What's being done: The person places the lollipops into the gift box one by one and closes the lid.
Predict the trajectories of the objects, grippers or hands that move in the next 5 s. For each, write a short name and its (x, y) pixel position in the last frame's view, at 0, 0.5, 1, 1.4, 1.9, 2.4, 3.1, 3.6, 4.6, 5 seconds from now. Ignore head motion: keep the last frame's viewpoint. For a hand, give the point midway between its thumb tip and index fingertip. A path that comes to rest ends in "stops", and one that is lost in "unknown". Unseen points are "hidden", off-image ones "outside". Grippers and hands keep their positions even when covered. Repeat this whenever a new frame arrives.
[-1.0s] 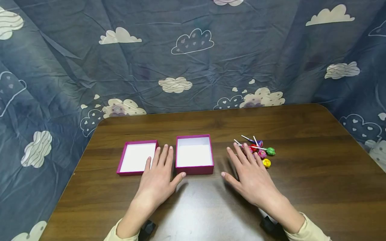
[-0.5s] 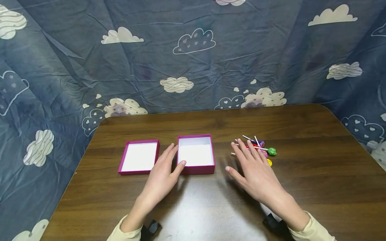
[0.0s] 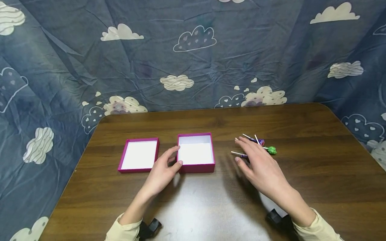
yellow lollipop: (268, 162) (268, 162) (268, 162) (265, 163) (265, 166) (258, 168) (250, 164) (248, 156) (245, 151) (242, 150)
right hand: (240, 149) (257, 145) (268, 154) (269, 164) (267, 170) (262, 170) (252, 166) (250, 157) (248, 152) (245, 151)

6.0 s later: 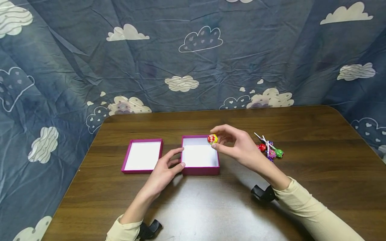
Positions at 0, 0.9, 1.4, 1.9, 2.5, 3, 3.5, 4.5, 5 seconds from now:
yellow lollipop: (213, 139) (191, 144) (188, 146) (187, 146) (187, 149) stops
right hand: (217, 140) (196, 145) (194, 147) (192, 148) (194, 146) (195, 147) (199, 146) (239, 150) (254, 150)

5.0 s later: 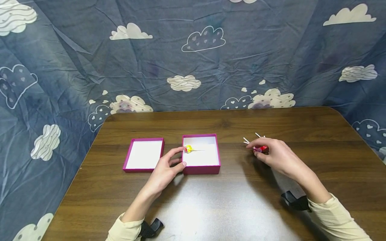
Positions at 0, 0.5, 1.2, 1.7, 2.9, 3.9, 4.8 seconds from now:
pink lollipop: (256, 151) (254, 153) (242, 158) (239, 155) (214, 146) (190, 147) (188, 152)
right hand: (255, 150) (257, 152) (247, 160) (241, 157) (218, 148) (195, 148) (193, 152)

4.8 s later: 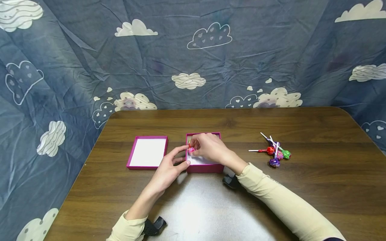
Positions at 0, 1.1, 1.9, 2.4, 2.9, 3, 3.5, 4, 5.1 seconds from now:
purple lollipop: (274, 162) (274, 162) (274, 162) (274, 162) (276, 163) (275, 163) (266, 167) (261, 165) (235, 157)
right hand: (197, 151) (206, 142) (239, 139) (266, 152) (279, 160) (279, 161) (269, 167) (262, 165) (237, 157)

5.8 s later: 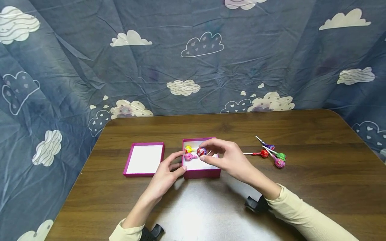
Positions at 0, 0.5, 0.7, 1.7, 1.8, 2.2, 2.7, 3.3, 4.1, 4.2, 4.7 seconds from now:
purple lollipop: (202, 152) (195, 155) (193, 156) (189, 162) stops
right hand: (206, 153) (200, 156) (198, 157) (194, 162) (195, 163) (197, 162) (199, 157) (212, 151) (243, 152) (247, 153) (260, 155)

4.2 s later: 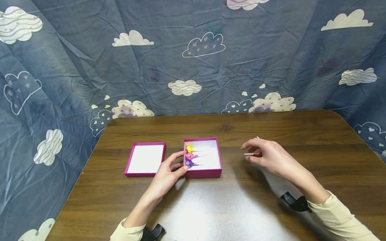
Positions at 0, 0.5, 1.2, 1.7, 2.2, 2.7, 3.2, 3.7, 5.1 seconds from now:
red lollipop: (259, 155) (259, 155) (265, 154) (259, 161) (254, 164) (248, 166) (247, 164) (243, 160) (220, 153)
right hand: (248, 154) (262, 156) (267, 157) (261, 163) (259, 165) (250, 168) (248, 166) (245, 162) (224, 153)

